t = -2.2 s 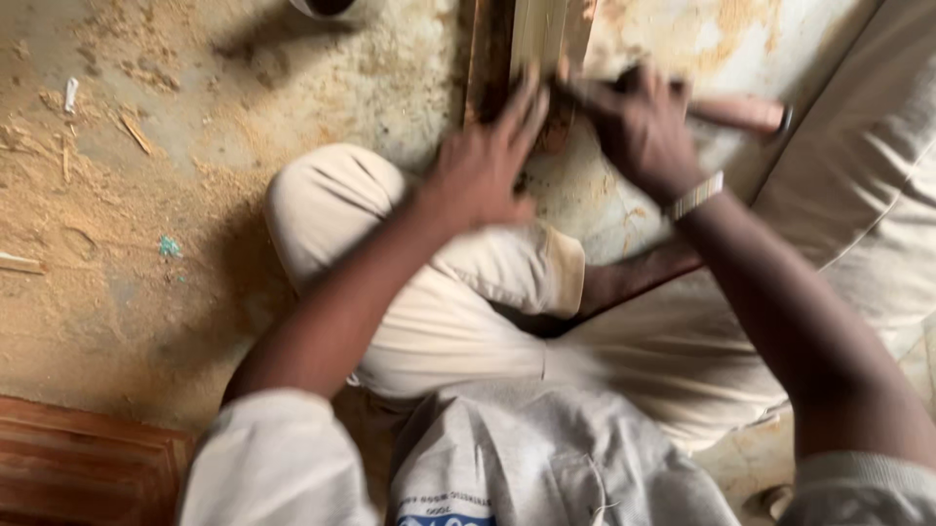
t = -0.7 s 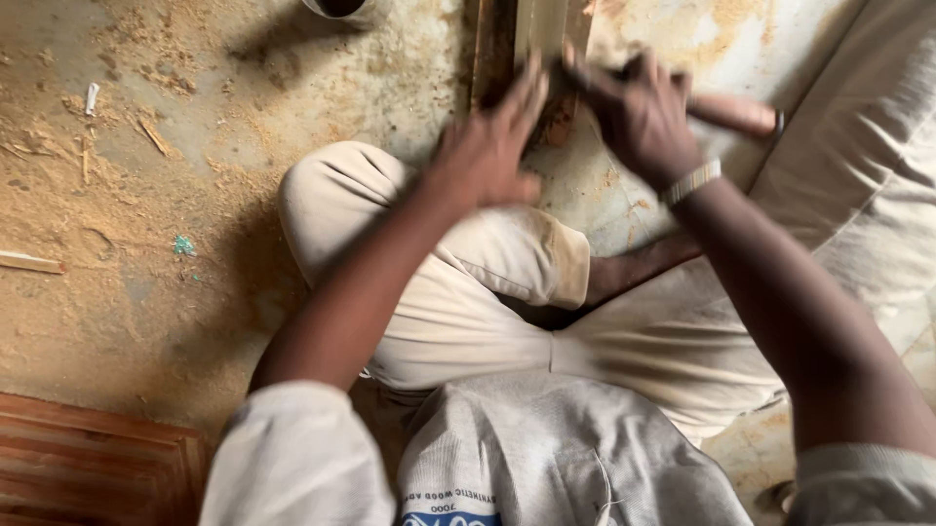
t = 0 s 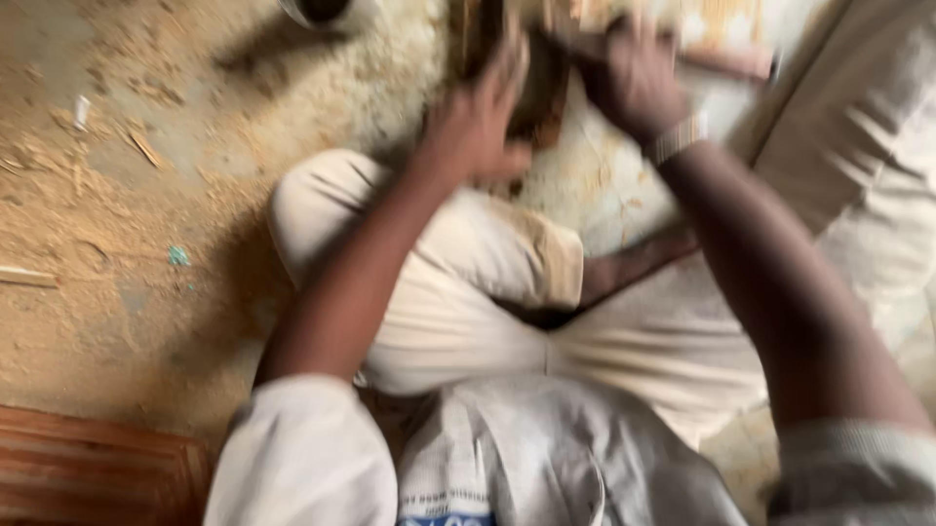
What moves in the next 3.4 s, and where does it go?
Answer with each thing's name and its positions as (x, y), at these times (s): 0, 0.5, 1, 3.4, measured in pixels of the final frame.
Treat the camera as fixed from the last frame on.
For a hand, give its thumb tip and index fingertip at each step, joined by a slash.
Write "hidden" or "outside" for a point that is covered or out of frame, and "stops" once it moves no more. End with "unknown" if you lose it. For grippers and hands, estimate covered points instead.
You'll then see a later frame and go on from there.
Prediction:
wide chisel with wooden handle: (651, 53) (635, 154) (666, 43) outside
left hand: (515, 157)/(512, 53) (524, 226)/(523, 129) (561, 155)/(533, 67) (582, 70)/outside
right hand: (580, 68)/(565, 41) (583, 166)/(546, 135) (570, 55)/(563, 16) outside

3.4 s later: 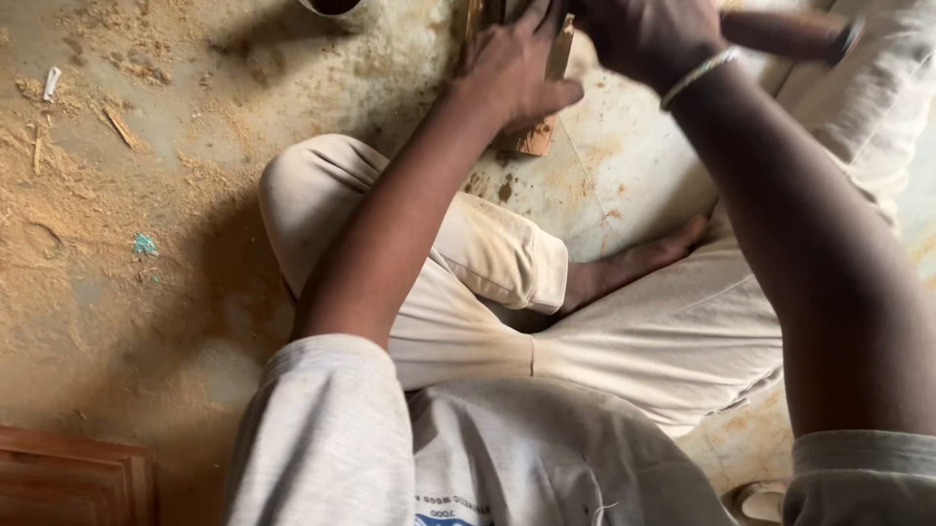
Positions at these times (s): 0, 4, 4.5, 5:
wide chisel with wooden handle: (705, 25) (704, 118) (725, 93) (731, 61)
left hand: (577, 100)/(550, 18) (563, 160)/(565, 67) (568, 132)/(571, 37) (582, 113)/(576, 28)

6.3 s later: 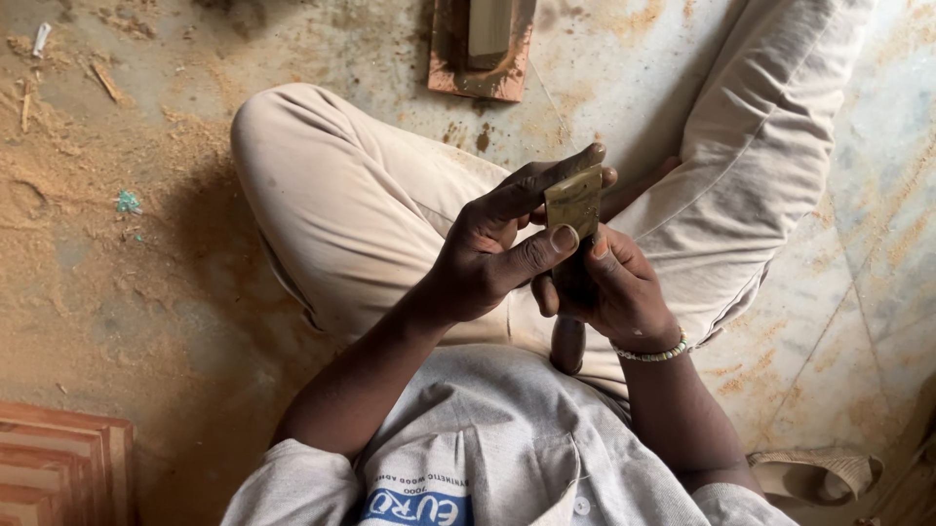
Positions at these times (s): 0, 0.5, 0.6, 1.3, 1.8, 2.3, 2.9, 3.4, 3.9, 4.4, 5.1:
wide chisel with wooden handle: (572, 263) (574, 266) (575, 267) (563, 268) (558, 268) (554, 267) (551, 257) (569, 244) (564, 226) (575, 226) (609, 215)
left hand: (565, 243)/(582, 168) (564, 262)/(563, 186) (561, 264)/(555, 187) (559, 190)/(545, 181) (545, 197)/(537, 178) (578, 186)/(540, 178) (556, 158)/(537, 146) outside outside outside outside
right hand: (602, 240)/(539, 222) (607, 246)/(555, 253) (610, 245)/(559, 252) (591, 243)/(541, 246) (588, 237)/(539, 239) (584, 239)/(534, 250) (589, 233)/(544, 233) (602, 201)/(554, 205) (593, 187)/(549, 189) (598, 190)/(559, 189) (643, 180)/(603, 176)

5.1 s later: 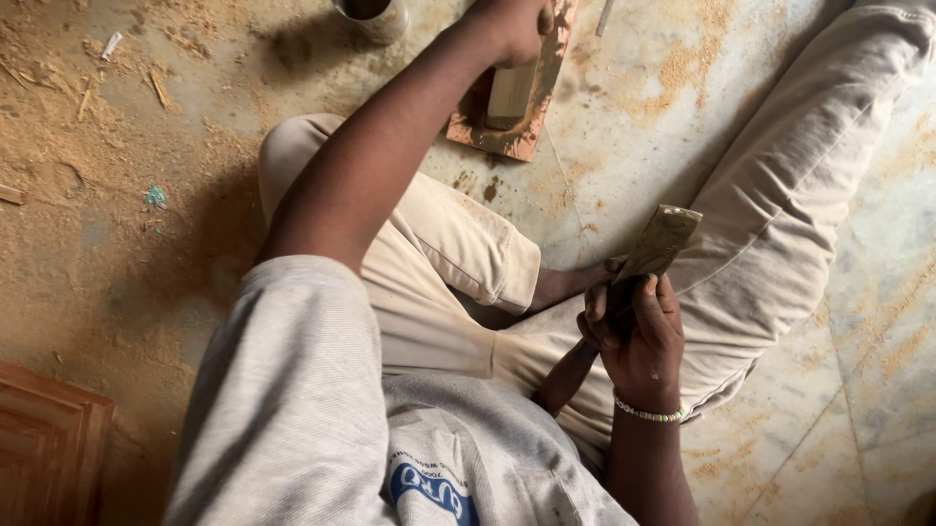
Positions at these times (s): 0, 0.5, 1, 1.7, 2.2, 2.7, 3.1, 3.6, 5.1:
wide chisel with wooden handle: (617, 304) (587, 239) (486, 173) (490, 190) (474, 194) (482, 195) (479, 190) (485, 197) (448, 187)
left hand: (531, 46)/(546, 25) (521, 54)/(530, 24) (481, 110)/(516, 60) (488, 135)/(522, 56) (493, 86)/(485, 95) (474, 79)/(483, 89) (478, 92)/(492, 94) (471, 96)/(491, 92) (449, 92)/(457, 99)
right hand: (654, 278)/(617, 267) (642, 191)/(576, 166) (535, 120)/(480, 134) (536, 146)/(483, 159) (509, 147)/(464, 153) (523, 148)/(469, 156) (525, 147)/(470, 157) (524, 149)/(473, 159) (480, 150)/(456, 160)

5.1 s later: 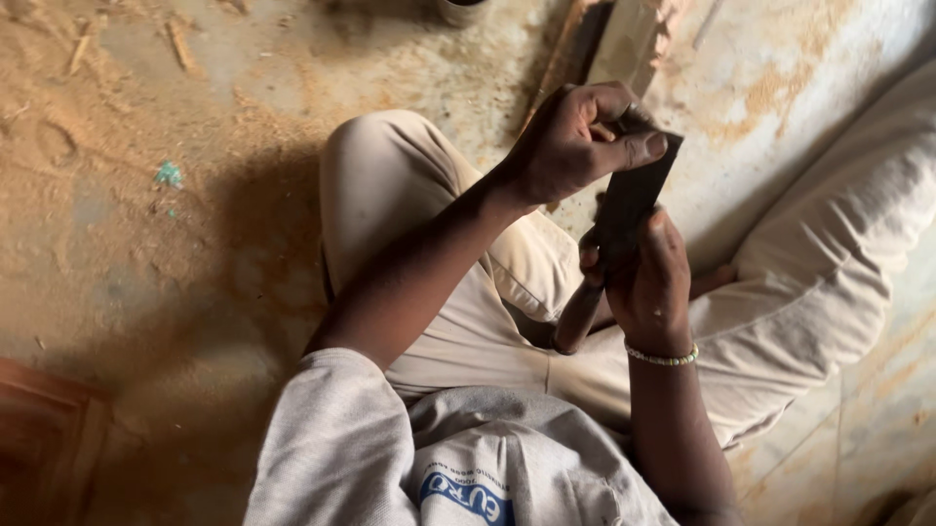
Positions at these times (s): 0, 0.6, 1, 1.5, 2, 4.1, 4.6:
wide chisel with wooden handle: (614, 243) (490, 216) (480, 208) (474, 203) (471, 203) (549, 154) (485, 145)
left hand: (652, 148)/(642, 146) (487, 138)/(475, 130) (487, 128)/(481, 115) (480, 129)/(475, 118) (473, 136)/(475, 122) (305, 313)/(311, 317) (336, 323)/(293, 291)
right hand: (664, 212)/(618, 208) (515, 132)/(518, 103) outside outside outside (531, 151)/(530, 142) (492, 180)/(473, 144)

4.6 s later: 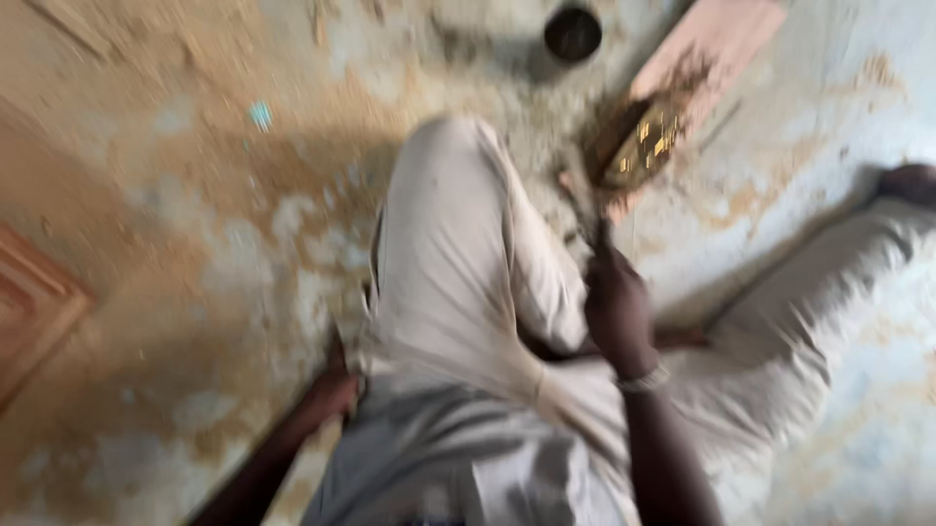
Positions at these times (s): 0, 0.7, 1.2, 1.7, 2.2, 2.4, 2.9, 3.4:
wide chisel with wooden handle: (604, 251) (598, 303) (678, 321) (699, 339) (696, 342) (694, 341) (690, 346) (680, 356)
left hand: (365, 365)/(330, 319) (460, 241)/(414, 177) (575, 331)/(590, 263) (573, 211)/(578, 133) (513, 243)/(508, 158) (512, 304)/(506, 217) (581, 203)/(628, 193) (622, 87)/(614, 35)
right hand: (599, 282)/(595, 247) (605, 311)/(594, 294) (679, 337)/(670, 325) (699, 356)/(690, 346) (698, 361)/(692, 347) (692, 359)/(685, 345) (692, 364)/(686, 348) (675, 369)/(677, 356)

